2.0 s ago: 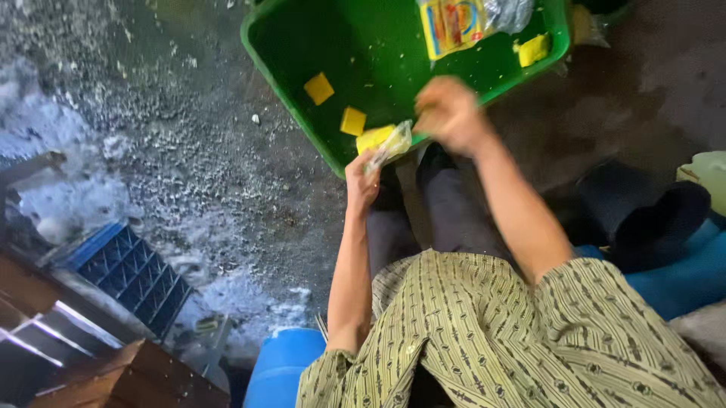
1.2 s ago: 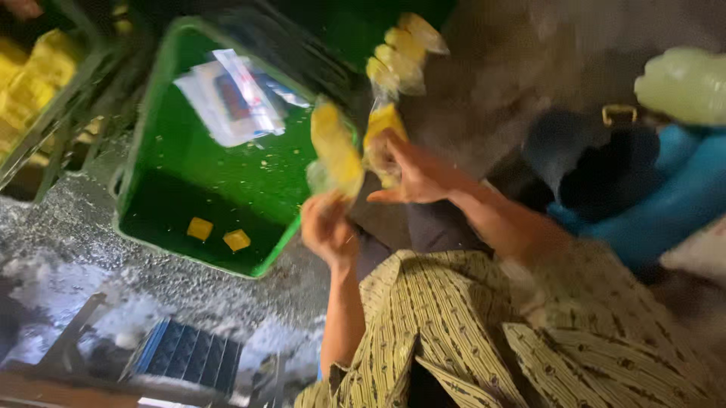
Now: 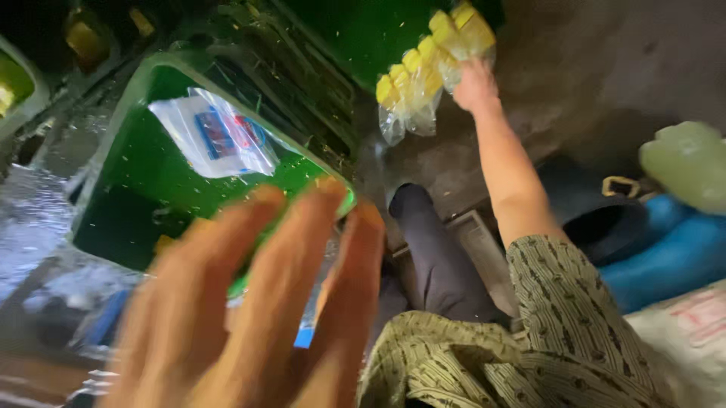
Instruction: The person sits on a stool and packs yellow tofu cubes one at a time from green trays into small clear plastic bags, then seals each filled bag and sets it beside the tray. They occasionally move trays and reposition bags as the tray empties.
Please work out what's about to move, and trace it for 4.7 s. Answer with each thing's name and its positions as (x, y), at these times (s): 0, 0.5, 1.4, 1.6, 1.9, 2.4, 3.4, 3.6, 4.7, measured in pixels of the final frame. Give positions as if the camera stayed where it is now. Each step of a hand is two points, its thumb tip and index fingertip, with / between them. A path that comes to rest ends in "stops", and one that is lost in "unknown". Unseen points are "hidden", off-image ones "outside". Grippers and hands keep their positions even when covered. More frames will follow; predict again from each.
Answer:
green plastic tray: (193, 170) (193, 170) (193, 170) (193, 170) (193, 170) (193, 170) (215, 179) (221, 181) (367, 207)
clear bag filled with tofu: (451, 43) outside hidden hidden hidden hidden hidden hidden hidden
clear bag filled with tofu: (474, 32) outside hidden hidden hidden hidden hidden hidden hidden
stack of empty plastic bags: (216, 136) (216, 136) (219, 135) (219, 134) (182, 243) (224, 308) (198, 251) (195, 256) (242, 261)
yellow tofu cube: (204, 266) (204, 266) (204, 266) (204, 266) (203, 263) (202, 259) (261, 168) (255, 174) (468, 224)
yellow tofu cube: (166, 244) (166, 244) (166, 244) (166, 244) (166, 244) (166, 244) (270, 154) (262, 155) (490, 229)
left hand: (329, 285)/(343, 256) outside (247, 353)/(241, 341) (226, 334)/(224, 323) (159, 298)/(156, 278) (177, 333)/(179, 327) (175, 276)/(160, 275) (183, 277)/(159, 275) (231, 304)/(222, 294)
right hand: (450, 77)/(451, 50) (374, 145)/(375, 133) unknown

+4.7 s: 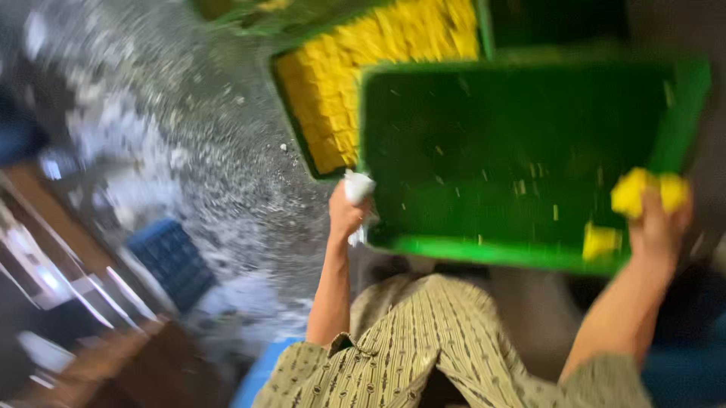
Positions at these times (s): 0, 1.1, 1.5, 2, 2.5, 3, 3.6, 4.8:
green plastic tray: (522, 161) outside outside outside hidden hidden hidden hidden
stack of empty plastic bags: (358, 190) (64, 180) outside outside hidden hidden hidden hidden
yellow tofu cube: (633, 195) outside outside outside hidden hidden hidden hidden
yellow tofu cube: (672, 193) outside outside outside hidden hidden hidden hidden
left hand: (365, 200)/(362, 186) (70, 179)/(62, 172) outside outside unknown
right hand: (638, 187)/(668, 172) outside outside outside unknown

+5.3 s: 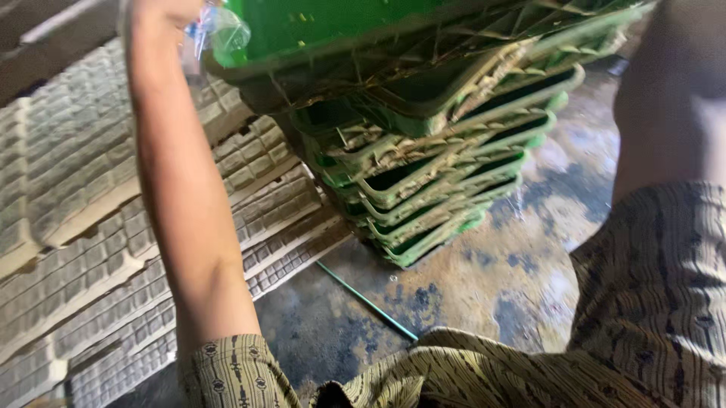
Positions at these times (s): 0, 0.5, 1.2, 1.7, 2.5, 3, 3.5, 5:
green plastic tray: (363, 34) (289, 133) hidden hidden hidden hidden hidden hidden
stack of empty plastic bags: (210, 32) (191, 206) outside outside outside outside outside outside
yellow tofu cube: hidden hidden (214, 358) outside outside outside outside outside
yellow tofu cube: hidden hidden (211, 350) outside outside outside outside outside
left hand: (213, 10)/outside (221, 191)/(179, 169) outside outside outside outside outside outside
right hand: (593, 37)/(619, 6) (405, 157)/(415, 137) (192, 359)/(201, 356) outside outside outside outside outside

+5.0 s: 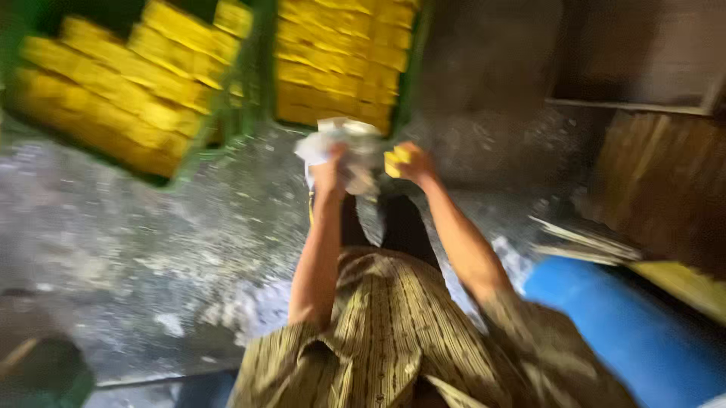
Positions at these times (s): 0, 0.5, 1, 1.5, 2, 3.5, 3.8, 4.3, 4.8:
stack of empty plastic bags: (338, 153) (303, 75) (286, 41) outside stops
small clear plastic bag: hidden (338, 59) outside outside outside outside outside outside outside
left hand: (340, 138)/(330, 128) (321, 74)/(321, 70) (324, 38)/(279, 61) outside/(381, 2) outside (381, 1)/(357, 10) outside (358, 3)/(342, 12) (353, 2)/(347, 16)
right hand: (380, 157)/(389, 139) (330, 39)/(326, 40) outside outside outside outside outside outside outside

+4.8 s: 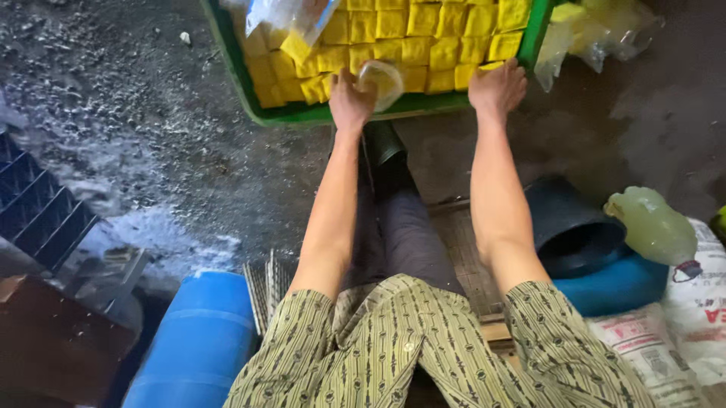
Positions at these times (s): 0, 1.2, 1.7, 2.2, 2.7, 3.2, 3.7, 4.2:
small clear plastic bag: (380, 85) (381, 77) (374, 72) (387, 88) (372, 104) (379, 101) (378, 97) (390, 109)
yellow tofu cube: (492, 71) (450, 46) hidden hidden hidden hidden hidden hidden
yellow tofu cube: (465, 76) (465, 76) (465, 76) (440, 81) (412, 78) (446, 52) (386, 94) hidden
left hand: (371, 64)/(353, 59) (376, 67)/(355, 47) (360, 60)/(359, 57) (382, 70)/(366, 40) (365, 87)/(345, 66) (377, 84)/(367, 70) (389, 75)/(377, 48) (395, 93)/(397, 69)
right hand: (479, 60)/(516, 55) (434, 35)/(458, 3) (350, 74)/(355, 42) (431, 72)/(456, 75) (397, 59)/(431, 46) (416, 41)/(442, 10) (363, 96)/(382, 60) (439, 55)/(436, 54)

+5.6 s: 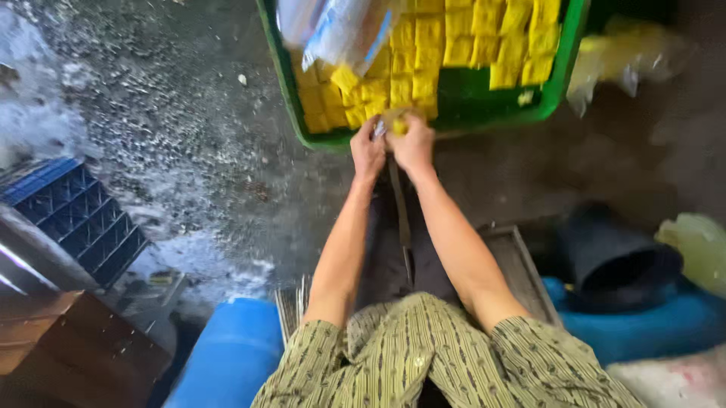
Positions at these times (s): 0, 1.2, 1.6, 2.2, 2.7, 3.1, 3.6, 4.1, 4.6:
small clear plastic bag: (391, 125) (402, 129) (405, 126) (406, 122) (402, 127) (408, 139) (406, 125) (407, 121) (402, 118)
yellow tofu cube: (457, 52) (477, 56) (451, 61) (446, 104) (407, 112) hidden hidden hidden hidden
yellow tofu cube: (424, 86) (424, 86) (424, 86) (424, 86) (424, 86) (424, 86) (419, 73) (428, 40) (443, 50)
left hand: (389, 112)/(383, 98) (396, 127)/(386, 93) (400, 114)/(388, 92) (406, 113)/(391, 96) (409, 103)/(401, 75) (418, 127)/(426, 102) (415, 127)/(417, 91) (422, 120)/(418, 81) (412, 111)/(387, 73)
right hand: (372, 118)/(389, 98) (486, 9)/(509, 16) (441, 27)/(483, 18) (442, 100)/(438, 73) (392, 124)/(418, 80) (421, 124)/(416, 113) (381, 63)/(414, 55) (402, 14)/outside (414, 27)/outside

